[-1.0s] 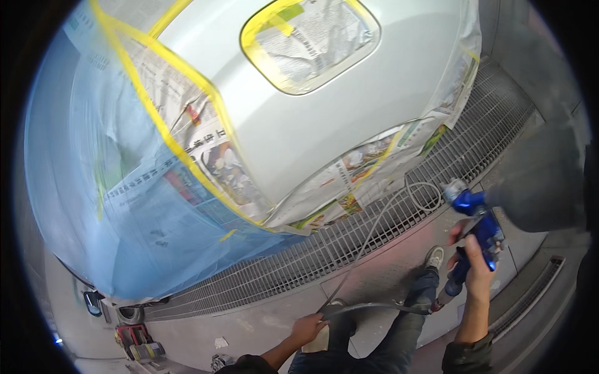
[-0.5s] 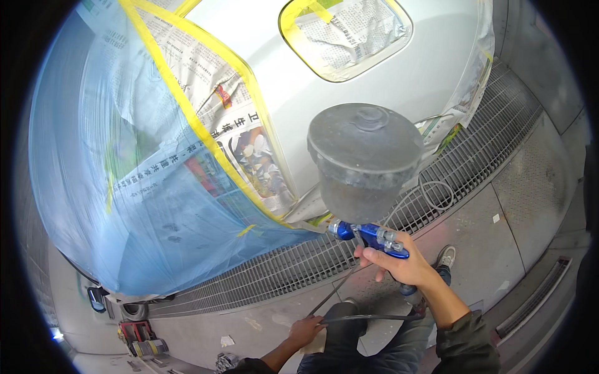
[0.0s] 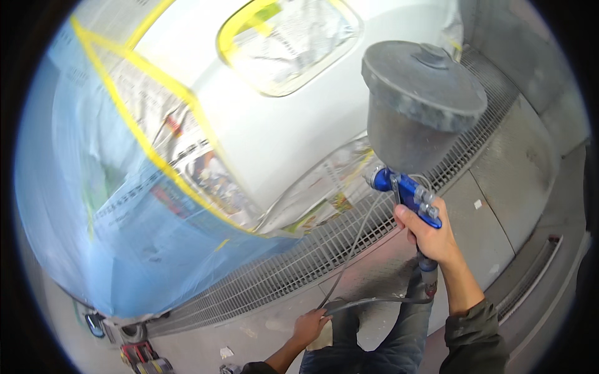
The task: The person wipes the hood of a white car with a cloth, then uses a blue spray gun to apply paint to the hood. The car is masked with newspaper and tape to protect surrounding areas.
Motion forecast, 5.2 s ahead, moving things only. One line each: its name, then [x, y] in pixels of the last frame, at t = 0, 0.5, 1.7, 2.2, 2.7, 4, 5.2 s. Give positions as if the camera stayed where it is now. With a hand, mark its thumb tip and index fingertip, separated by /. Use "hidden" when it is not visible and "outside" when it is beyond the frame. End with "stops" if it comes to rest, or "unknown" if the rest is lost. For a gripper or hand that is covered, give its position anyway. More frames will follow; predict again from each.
blue spray gun with gray paint cup: [404, 168] [470, 108] [443, 87] [497, 33] [414, 88] outside [294, 45]
gray air hose: [331, 311] [352, 301] [369, 294] [395, 270] [365, 301] [444, 247] [398, 308]
left hand: [331, 317]/[325, 312] [355, 305]/[349, 298] [370, 301]/[365, 292] [396, 279]/[388, 269] [365, 308]/[360, 299] [445, 259]/[438, 248] [396, 314]/[392, 307]
right hand: [396, 211]/[396, 186] [463, 140]/[464, 151] [452, 135]/[460, 149] [498, 67]/[502, 79] [430, 155]/[427, 154] [500, 23]/[506, 31] [376, 89]/[363, 113]

